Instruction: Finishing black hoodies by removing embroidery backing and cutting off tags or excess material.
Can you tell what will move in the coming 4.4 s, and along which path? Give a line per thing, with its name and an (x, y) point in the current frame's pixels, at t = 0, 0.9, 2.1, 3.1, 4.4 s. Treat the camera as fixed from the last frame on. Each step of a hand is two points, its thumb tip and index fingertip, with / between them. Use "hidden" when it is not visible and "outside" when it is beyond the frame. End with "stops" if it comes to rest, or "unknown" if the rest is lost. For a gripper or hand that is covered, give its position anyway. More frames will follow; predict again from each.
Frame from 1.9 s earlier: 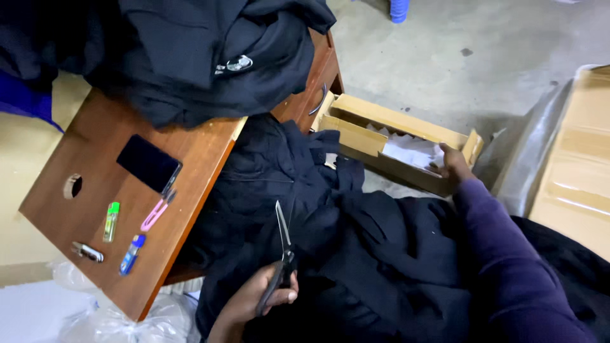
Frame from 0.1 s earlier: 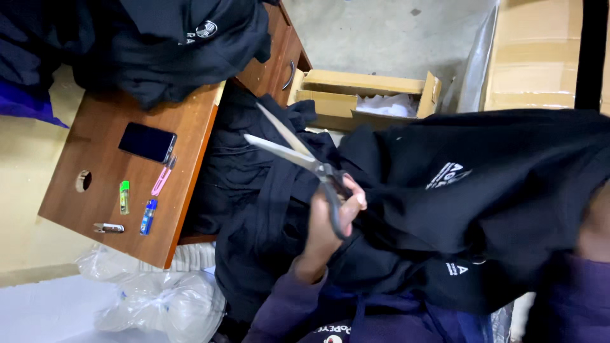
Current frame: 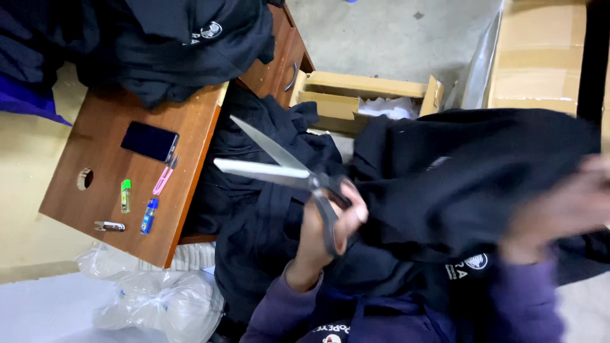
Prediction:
large black-handled scissors: (313, 181) (401, 189) (413, 200) (361, 160) (349, 183)
black hoodie with white logo: (457, 186) (386, 188) (418, 202) (409, 196) (421, 205)
white embroidery backing sheet: hidden hidden (405, 235) (397, 207) (391, 209)
left hand: (364, 209)/(360, 210) (407, 225)/(395, 204) (389, 229)/(386, 211) (379, 179)/(371, 172) (371, 212)/(360, 205)
right hand: (605, 162)/(578, 171) (452, 202)/(449, 173) (404, 245)/(425, 221) (424, 197)/(426, 187) (382, 213)/(429, 194)

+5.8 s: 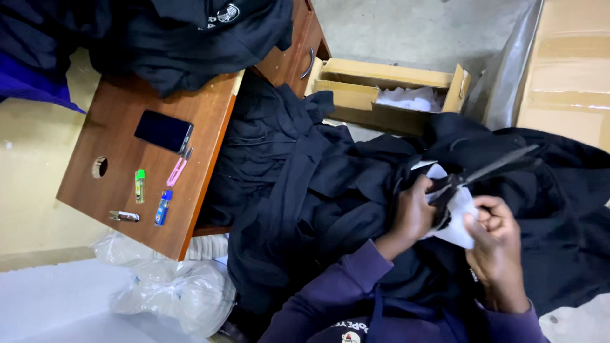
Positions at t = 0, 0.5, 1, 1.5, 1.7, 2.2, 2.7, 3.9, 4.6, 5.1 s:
large black-handled scissors: (457, 181) (377, 166) (386, 121) (431, 91) (425, 74) (425, 139) (357, 162) (382, 215) (379, 244) (395, 219)
black hoodie with white logo: (457, 200) (457, 204) (458, 177) (467, 141) (466, 137) (462, 171) (464, 201) (437, 200) (432, 199) (427, 192)
white embroidery backing sheet: (452, 212) (420, 209) (424, 186) (429, 179) (430, 175) (425, 187) (442, 209) (423, 195) (429, 192) (420, 196)
torn white backing strip: hidden (444, 145) (404, 135) (404, 98) stops
left hand: (443, 198)/(435, 188) (416, 191)/(407, 181) (415, 149)/(406, 130) (403, 94)/(414, 85) (416, 83)/(409, 70) (419, 165)/(411, 149) (394, 207)/(371, 197) (393, 251)/(386, 252) (360, 289)/(352, 287) (379, 262)/(365, 261)
right hand: (465, 217)/(473, 207) (435, 152)/(440, 140) (476, 148)/(454, 134) (448, 159)/(441, 158) (450, 155)/(444, 154) (481, 153)/(463, 168) (483, 231)/(495, 242) (418, 195)/(411, 220) (436, 194)/(425, 187) (427, 200)/(421, 217)

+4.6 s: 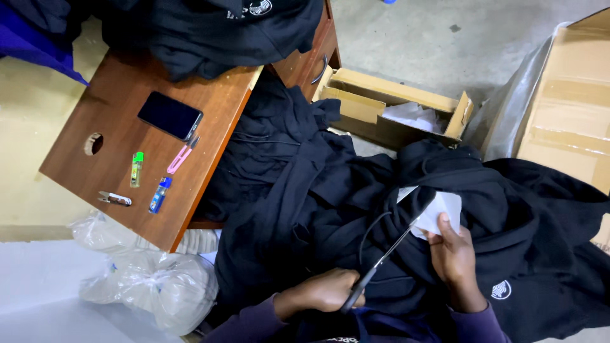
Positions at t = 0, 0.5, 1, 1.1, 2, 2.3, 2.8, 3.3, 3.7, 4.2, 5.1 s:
large black-handled scissors: (383, 258) (401, 235) (400, 227) (402, 221) (392, 219) (403, 241) (393, 244) (408, 224) (409, 221) (407, 225) (405, 208)
black hoodie with white logo: (438, 219) (438, 217) (436, 215) (436, 214) (432, 222) (420, 220) (421, 219) (425, 222) (427, 224) (426, 230) (419, 226)
white embroidery backing sheet: (437, 212) (428, 214) (426, 218) (428, 218) (417, 211) (441, 171) (445, 178) (443, 183) (446, 183) (442, 191) (427, 199)
left hand: (360, 301)/(352, 298) (382, 276)/(366, 273) (383, 264)/(368, 267) (375, 251)/(366, 253) (388, 253)/(382, 246) (406, 289)/(409, 289) (376, 291)/(369, 297) (406, 264)/(392, 259) (401, 253)/(390, 253) (404, 263)/(389, 263) (396, 243)/(385, 241)
right hand: (445, 215)/(432, 206) (435, 220)/(427, 236) (421, 224)/(415, 211) (422, 226)/(416, 208) (437, 227)/(434, 219) (446, 168)/(446, 173) (453, 177)/(441, 171) (446, 185)/(438, 198) (450, 187)/(444, 207) (446, 197)/(438, 213) (430, 205)/(423, 219)

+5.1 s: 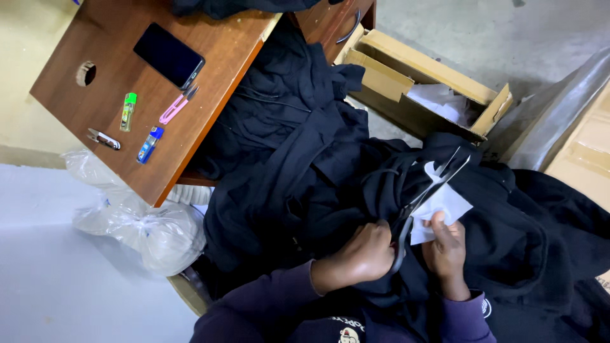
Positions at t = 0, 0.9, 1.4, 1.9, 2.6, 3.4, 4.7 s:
large black-handled scissors: (412, 211) (190, 195) (182, 237) (340, 148) (411, 231) (308, 158) (370, 230)
black hoodie with white logo: (419, 219) outside (277, 233) (359, 303) stops
black hoodie with white logo: (543, 291) (543, 291) (543, 291) (543, 291) (499, 281) (516, 338) (517, 278)
white embroidery backing sheet: (438, 208) (247, 215) (470, 168) (446, 107) stops
left hand: (393, 246)/(381, 241) (231, 216)/(231, 194) (214, 248)/(209, 235) (351, 182)/(345, 180) (416, 281)/(408, 272) (356, 219)/(355, 193) (364, 280)/(363, 274)

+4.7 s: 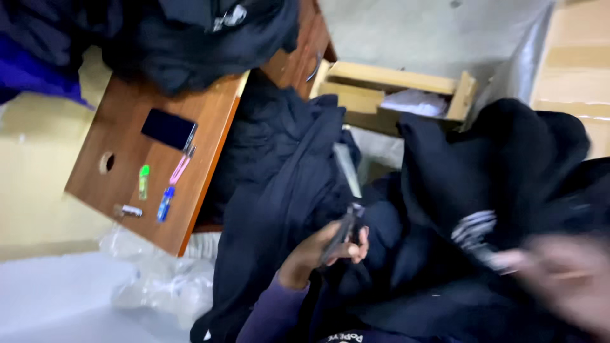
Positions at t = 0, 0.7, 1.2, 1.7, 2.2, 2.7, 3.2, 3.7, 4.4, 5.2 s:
large black-handled scissors: (355, 208) (413, 227) (357, 192) (401, 194) (390, 158) (453, 235) (399, 180) (393, 188) (451, 191) (392, 159)
black hoodie with white logo: (477, 205) (495, 251) (473, 251) (479, 234) (487, 236) (489, 233) (494, 240) (481, 239) (488, 249) (487, 245)
white embroidery backing sheet: hidden hidden (426, 248) (459, 270) (423, 234) (450, 198) (445, 226) (437, 232) (460, 222) (443, 215)
left hand: (359, 250)/(361, 248) (417, 257)/(399, 249) (395, 243)/(392, 222) (404, 250)/(428, 229) (408, 183)/(401, 174) (450, 269)/(451, 252) (429, 217)/(424, 202) (411, 233)/(406, 221) (456, 233)/(433, 208) (432, 193)/(414, 189)
right hand: (504, 262)/(544, 286) (460, 309)/(479, 321) (469, 264)/(455, 246) (433, 258)/(429, 251) (439, 244)/(438, 250) (482, 209)/(474, 208) (440, 231)/(445, 219) (424, 235)/(456, 243) (486, 225)/(478, 227) (505, 213)/(504, 207)

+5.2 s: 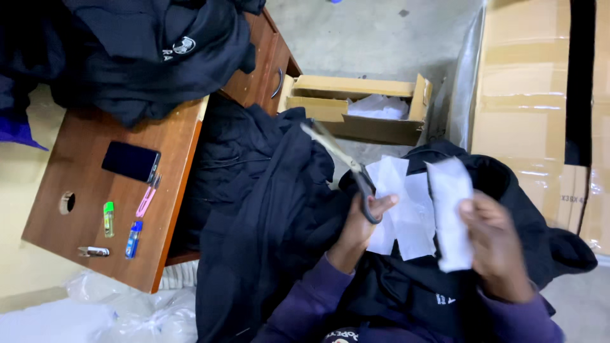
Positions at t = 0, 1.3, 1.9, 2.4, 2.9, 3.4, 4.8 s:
large black-handled scissors: (356, 168) (367, 89) (408, 134) (407, 151) (401, 197) (392, 192) (413, 176)
black hoodie with white logo: (457, 238) (456, 175) (462, 229) (459, 231) (452, 230) (462, 241) (465, 231)
white embroidery backing sheet: (410, 217) (419, 192) (416, 200) (419, 195) (442, 216) (446, 230) (441, 213)
torn white backing strip: (451, 213) (376, 83) (381, 103) stops
left hand: (397, 197)/(380, 195) (381, 98)/(377, 103) (413, 170)/(392, 159) (402, 188)/(401, 172) (407, 241)/(389, 220) (409, 225)/(400, 215) (420, 218)/(415, 206)
right hand: (465, 208)/(464, 203) (432, 156)/(429, 157) (411, 250)/(419, 230) (440, 227)/(434, 226) (493, 223)/(496, 210) (413, 283)/(429, 288) (449, 243)/(455, 229)

